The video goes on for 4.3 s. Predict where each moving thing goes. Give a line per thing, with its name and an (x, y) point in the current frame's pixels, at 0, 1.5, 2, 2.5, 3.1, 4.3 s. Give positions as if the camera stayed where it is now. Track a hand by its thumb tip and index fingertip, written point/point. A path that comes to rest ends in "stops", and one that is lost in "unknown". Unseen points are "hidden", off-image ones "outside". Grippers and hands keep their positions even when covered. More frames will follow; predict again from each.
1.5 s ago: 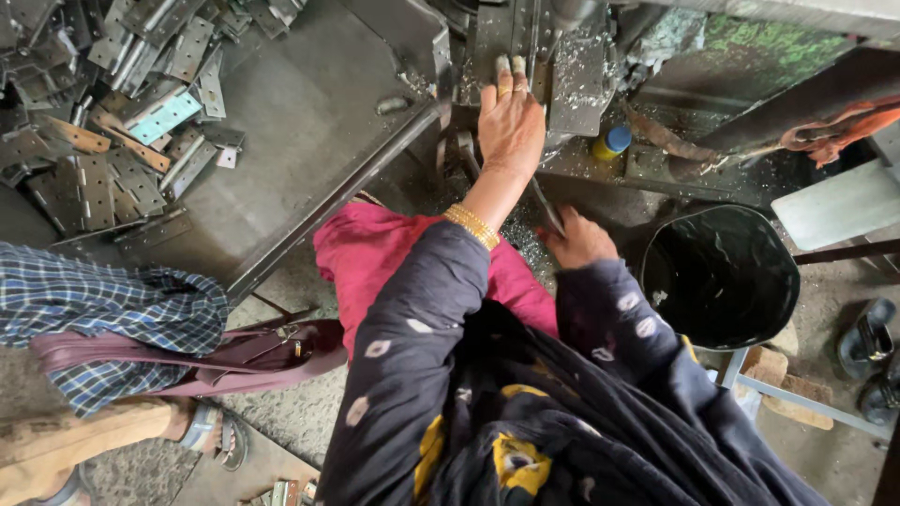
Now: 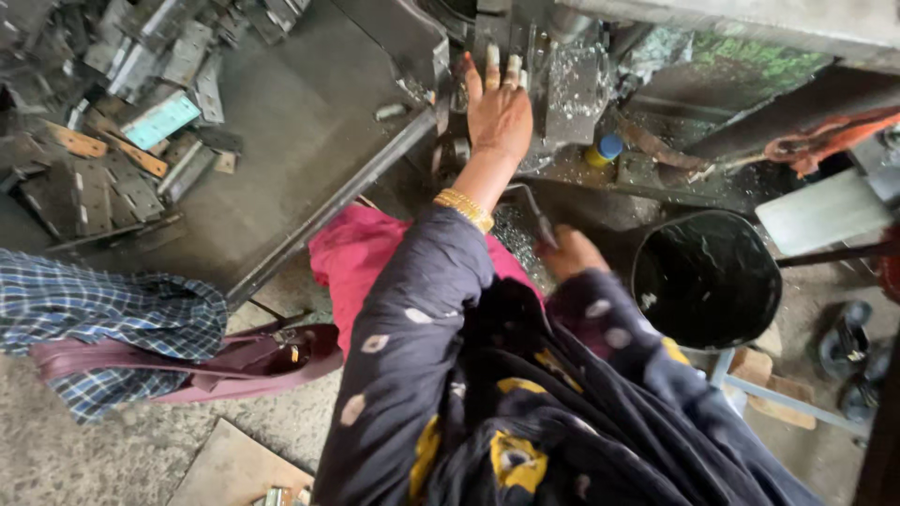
steel hinge: (526, 63) (528, 90) (525, 83) (524, 61) (486, 76) hidden
shiny steel hinge: (159, 117) (159, 117) (159, 117) (159, 117) (159, 117) (315, 160)
left hand: (520, 108)/(521, 85) (524, 129)/(517, 118) (515, 118)/(512, 95) (515, 96)/(515, 64) (494, 106)/(488, 85) (296, 170)/(290, 158)
right hand: (540, 250)/(552, 244) (540, 233)/(556, 210) (541, 245)/(550, 243) (537, 251)/(553, 246) (539, 248)/(554, 227) (564, 205)/(577, 202)

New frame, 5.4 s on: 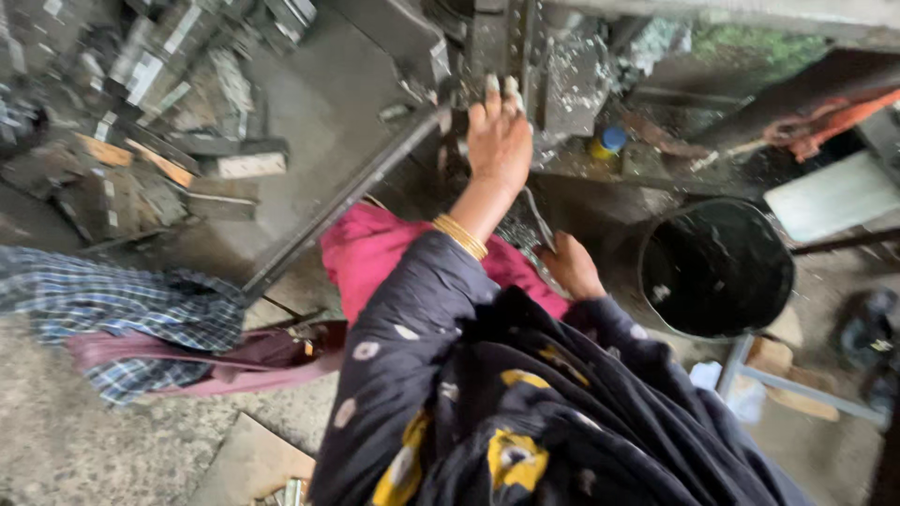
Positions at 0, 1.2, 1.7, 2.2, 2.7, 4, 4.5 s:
bent metal lever handle: (540, 222) (536, 205) (543, 214) (540, 202) (541, 201) (540, 203) (535, 227)
shiny steel hinge: (516, 63) (523, 44) (523, 69) (544, 65) (515, 87) (517, 71) (515, 65)
left hand: (516, 119)/(510, 93) (517, 87)/(516, 60) (523, 89)/(516, 59) (536, 86)/(536, 71) (520, 124)/(515, 120) (511, 103)/(505, 75) (513, 103)/(509, 92)
right hand: (538, 245)/(555, 241) (540, 241)/(558, 238) (544, 235)/(563, 220) (552, 210)/(570, 196) (541, 225)/(561, 214) (541, 238)/(561, 236) (541, 246)/(559, 237)

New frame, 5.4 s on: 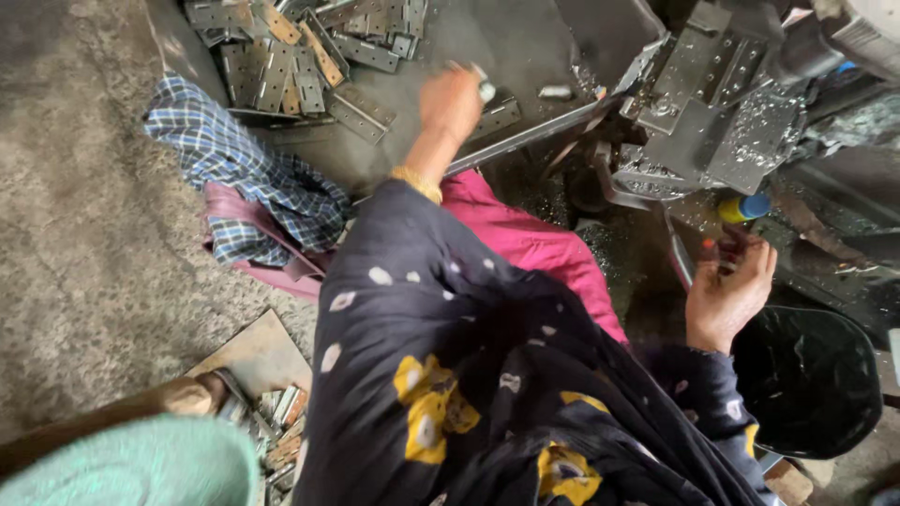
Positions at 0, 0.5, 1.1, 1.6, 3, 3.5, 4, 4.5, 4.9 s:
bent metal lever handle: (676, 250) (676, 250) (667, 235) (659, 249) (659, 247) (649, 254) (646, 243) (642, 258) (642, 261)
steel hinge: hidden (406, 13) (442, 92) (473, 75) (715, 111) (723, 100) (714, 93) (719, 99) (733, 80)
left hand: (473, 93)/(471, 89) (408, 35)/(401, 27) (431, 105)/(409, 90) (475, 87)/(452, 58) (684, 191)/(683, 152) (692, 143)/(698, 112) (686, 130)/(696, 102) (681, 135)/(680, 129) (703, 116)/(718, 86)
right hand: (710, 251)/(726, 238) (707, 249)/(724, 243) (669, 259)/(701, 244) (652, 266)/(685, 251) (641, 262)/(674, 249) (637, 269)/(643, 284) (638, 275)/(643, 283) (626, 279)/(640, 291) (644, 274)/(654, 283)

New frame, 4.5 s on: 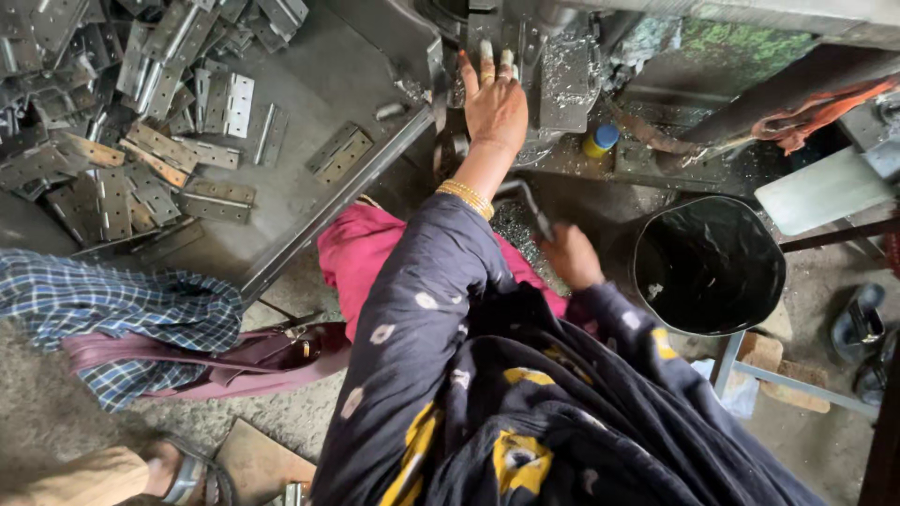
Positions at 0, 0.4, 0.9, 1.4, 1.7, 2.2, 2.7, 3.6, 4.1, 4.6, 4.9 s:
bent metal lever handle: (537, 212) (537, 215) (541, 185) (543, 190) (544, 185) (541, 183) (538, 202) (537, 197) (551, 189) (540, 196) (541, 185)
steel hinge: (339, 152) (339, 152) (339, 152) (339, 152) (339, 152) (339, 152) (339, 152) (343, 141) (331, 128) (516, 68) (520, 72)
steel hinge: (520, 56) (523, 36) (517, 122) (522, 98) (521, 71) (521, 72) (519, 54) hidden hidden hidden hidden
left hand: (507, 99)/(507, 92) (516, 75)/(516, 45) (511, 144)/(513, 126) (523, 134)/(509, 115) (521, 105)/(513, 94) (514, 106)/(509, 85) (517, 82)/(511, 54) (350, 142)/(305, 111) (322, 142)/(310, 138) (529, 137)/(530, 100) (520, 114)/(505, 86)
right hand: (533, 236)/(552, 241) (543, 225)/(558, 229) (561, 191)/(573, 171) (539, 211)/(559, 196) (545, 199)/(562, 190) (547, 215)/(564, 215) (542, 229)/(552, 222) (554, 195)/(576, 181) (547, 215)/(573, 191) (534, 220)/(553, 196) (532, 223)/(554, 219)

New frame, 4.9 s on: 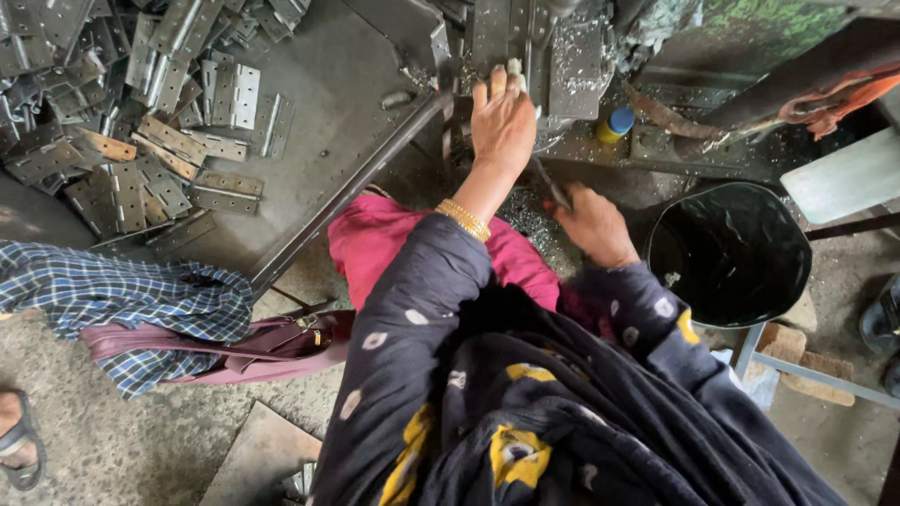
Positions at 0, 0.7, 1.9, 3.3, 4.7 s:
bent metal lever handle: (548, 183) (546, 202) stops
steel hinge: (527, 67) (529, 58) (545, 96) (529, 55) hidden
steel hinge: (271, 125) (271, 125) (271, 125) (271, 125) (309, 129)
left hand: (527, 110)/(513, 82) (521, 93)/(516, 77) (538, 120)/(546, 90) (516, 97)/(516, 86) (320, 142)/(300, 127)
right hand: (539, 221)/(561, 217) (545, 228)/(560, 228) (572, 192)/(583, 171) (544, 220)/(568, 217) (560, 189)/(573, 174)

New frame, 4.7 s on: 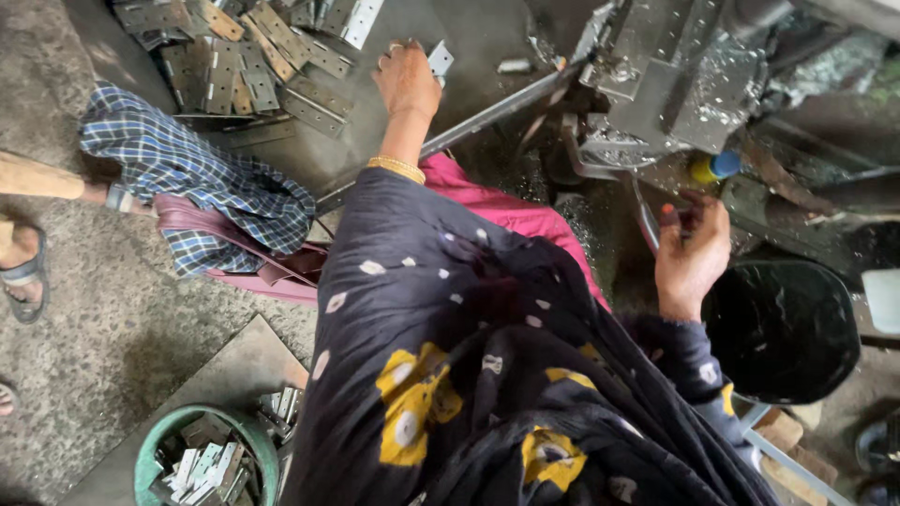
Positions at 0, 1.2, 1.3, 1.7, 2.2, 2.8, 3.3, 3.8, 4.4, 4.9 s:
bent metal lever handle: (644, 215) (633, 224) (630, 224) (621, 227) (623, 230) (624, 216) (656, 210) (643, 205) (634, 215) (638, 212)
steel hinge: (435, 62) (693, 74) (697, 72) (683, 83) (692, 80) (690, 58) (670, 133) (679, 108) (685, 91) (681, 94)
left hand: (429, 80)/(416, 57) (658, 107)/(664, 77) (651, 115)/(655, 87) (649, 123)/(653, 87) (652, 110)/(664, 82) (655, 96)/(663, 65) (635, 151)/(648, 139) (655, 145)/(651, 99) (655, 128)/(657, 100) (651, 117)/(655, 96)
right hand: (665, 213)/(684, 204) (622, 247)/(636, 249) (621, 247)/(637, 254) (616, 248)/(632, 260) (614, 253)/(630, 260) (618, 257)/(627, 263) (680, 211)/(711, 197) (644, 220)/(675, 202) (622, 244)/(636, 253) (621, 240)/(636, 255)

